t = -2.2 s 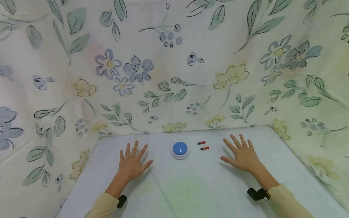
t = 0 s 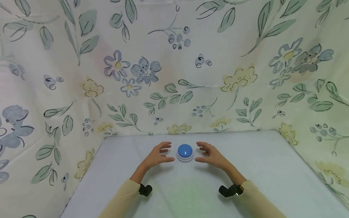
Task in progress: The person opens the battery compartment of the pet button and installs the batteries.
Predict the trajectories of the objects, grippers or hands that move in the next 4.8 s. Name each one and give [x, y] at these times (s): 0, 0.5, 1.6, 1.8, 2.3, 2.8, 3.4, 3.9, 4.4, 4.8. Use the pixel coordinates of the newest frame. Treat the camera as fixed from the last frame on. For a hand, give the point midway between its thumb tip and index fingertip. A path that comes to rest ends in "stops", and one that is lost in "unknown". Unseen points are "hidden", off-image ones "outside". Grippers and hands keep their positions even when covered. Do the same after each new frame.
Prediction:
left hand: [172, 151] [176, 150] [182, 153] [182, 152] [184, 153] [184, 153] [185, 153] [187, 151] stops
right hand: [196, 152] [192, 151] [187, 152] [188, 151] [189, 153] stops

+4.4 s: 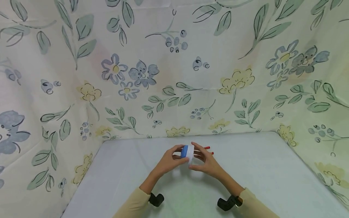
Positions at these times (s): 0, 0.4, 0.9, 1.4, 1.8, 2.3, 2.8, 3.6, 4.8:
blue and white pet button: [188, 154] [188, 155] [190, 156] [191, 156] [191, 157] [191, 158] stops
left hand: [187, 153] [186, 153] [186, 154] [187, 157] [186, 158] [186, 161] [185, 162] [184, 165] [188, 160]
right hand: [190, 155] [190, 156] [190, 157] [191, 158] [192, 159] [193, 160] [196, 161] [196, 162] [192, 162]

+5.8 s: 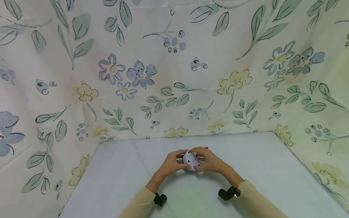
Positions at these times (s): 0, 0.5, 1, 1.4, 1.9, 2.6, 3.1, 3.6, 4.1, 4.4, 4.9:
white battery cover: [193, 162] [193, 160] [192, 160] [192, 160] [193, 162] [197, 160] [204, 158] [210, 162] [214, 168] [214, 171] [215, 171]
left hand: [189, 159] [191, 158] [190, 158] [189, 158] [188, 159] [187, 159] [184, 161] stops
right hand: [191, 161] [192, 160] [191, 160] [192, 162] [195, 163] [198, 161] [206, 161] [213, 165] [216, 169] [216, 173] [215, 168]

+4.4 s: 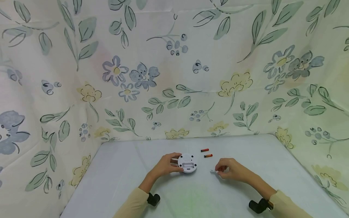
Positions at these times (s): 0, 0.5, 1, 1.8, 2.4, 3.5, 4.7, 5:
red and black battery: [204, 150] [204, 150] [204, 150] [204, 150] [204, 149] [202, 152] [193, 162] [191, 163]
right hand: [217, 174] [216, 169] [217, 154] [206, 147] [206, 151] [204, 155] [195, 163] [193, 164]

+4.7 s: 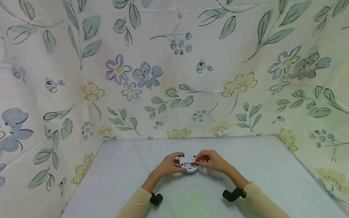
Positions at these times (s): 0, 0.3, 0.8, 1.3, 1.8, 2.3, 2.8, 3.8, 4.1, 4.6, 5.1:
right hand: [197, 163] [194, 164] [192, 165] [194, 158] [193, 161] [192, 160] [204, 156] [214, 156] [210, 157] stops

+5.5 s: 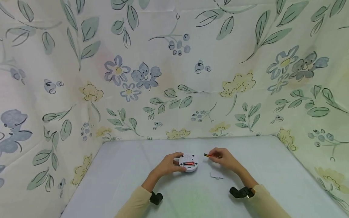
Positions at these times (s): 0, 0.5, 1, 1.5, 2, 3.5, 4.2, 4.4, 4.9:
red and black battery: [208, 156] [203, 156] [201, 158] [200, 158] [199, 157] hidden hidden hidden [189, 167]
right hand: [209, 158] [204, 158] [201, 156] [200, 155] [197, 155] [186, 161] [183, 167] [184, 166] [187, 168]

